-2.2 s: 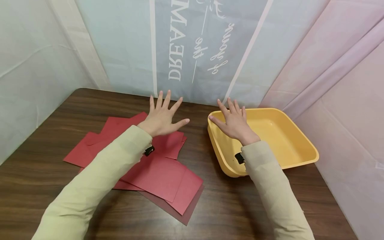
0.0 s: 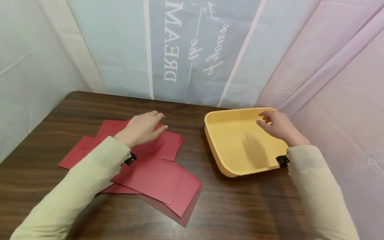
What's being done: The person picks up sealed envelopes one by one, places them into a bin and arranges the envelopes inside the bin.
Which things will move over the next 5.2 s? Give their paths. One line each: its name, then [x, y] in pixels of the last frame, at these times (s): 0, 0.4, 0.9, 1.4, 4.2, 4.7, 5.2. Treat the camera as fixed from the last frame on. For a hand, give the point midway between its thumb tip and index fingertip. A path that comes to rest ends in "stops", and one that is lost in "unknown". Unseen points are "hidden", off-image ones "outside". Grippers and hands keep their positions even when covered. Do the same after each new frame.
yellow plastic bin: [257, 141] [257, 141] [257, 141] [257, 142] hidden hidden [253, 150]
left hand: [167, 123] [165, 123] [161, 125] [158, 126] [153, 132] stops
right hand: [262, 119] [274, 121] [285, 124] [296, 126] unknown

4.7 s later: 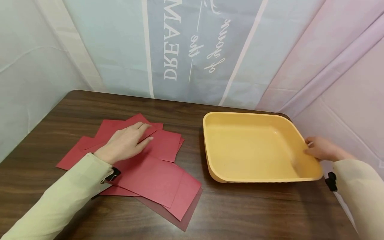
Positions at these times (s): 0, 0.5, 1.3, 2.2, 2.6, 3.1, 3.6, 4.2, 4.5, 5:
yellow plastic bin: hidden [256, 151] [248, 155] [240, 158] stops
red envelope: [143, 174] [143, 174] [143, 174] [143, 174] [143, 174] [142, 173] [139, 170] [137, 168] stops
left hand: [152, 133] [151, 133] [145, 136] [124, 143] [128, 156] [130, 168] [125, 168] [115, 161] [114, 167] [115, 170]

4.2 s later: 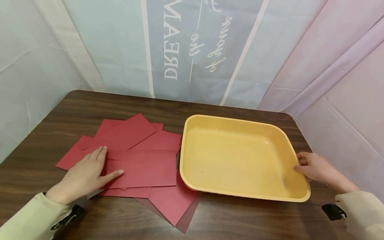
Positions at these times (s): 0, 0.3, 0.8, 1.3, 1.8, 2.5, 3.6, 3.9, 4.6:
red envelope: [136, 169] [136, 169] [136, 170] [134, 170] [132, 165] [128, 154] [138, 138] [149, 136] [180, 139]
left hand: [115, 162] [113, 167] [114, 171] [110, 169] [104, 155] [97, 143] [102, 127] [115, 123] [149, 121]

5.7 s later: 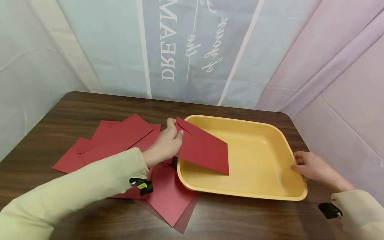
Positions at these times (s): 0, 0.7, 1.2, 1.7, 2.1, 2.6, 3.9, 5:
red envelope: [201, 147] [215, 153] [221, 157] [223, 159] stops
left hand: [183, 126] [198, 130] [202, 137] [201, 151] [201, 158] [200, 158] [188, 124] [131, 133]

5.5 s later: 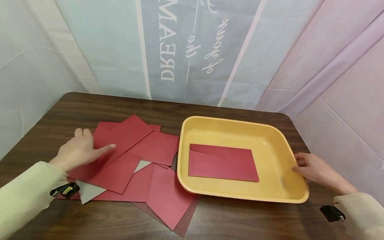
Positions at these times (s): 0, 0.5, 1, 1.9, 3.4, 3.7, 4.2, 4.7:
red envelope: [115, 141] [115, 143] [115, 143] [124, 145] [131, 152] stops
left hand: [101, 145] [91, 163] [96, 166] [99, 165] [106, 151] [107, 153] stops

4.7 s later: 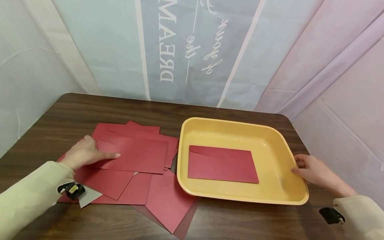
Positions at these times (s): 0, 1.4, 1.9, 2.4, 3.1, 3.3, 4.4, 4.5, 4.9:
red envelope: [130, 155] [131, 149] [130, 141] [138, 139] [158, 144] [162, 144] [186, 149] [188, 150] [199, 152]
left hand: [106, 156] [95, 140] [92, 135] [100, 130] [122, 130] [129, 131] [158, 140] [161, 140] [173, 141]

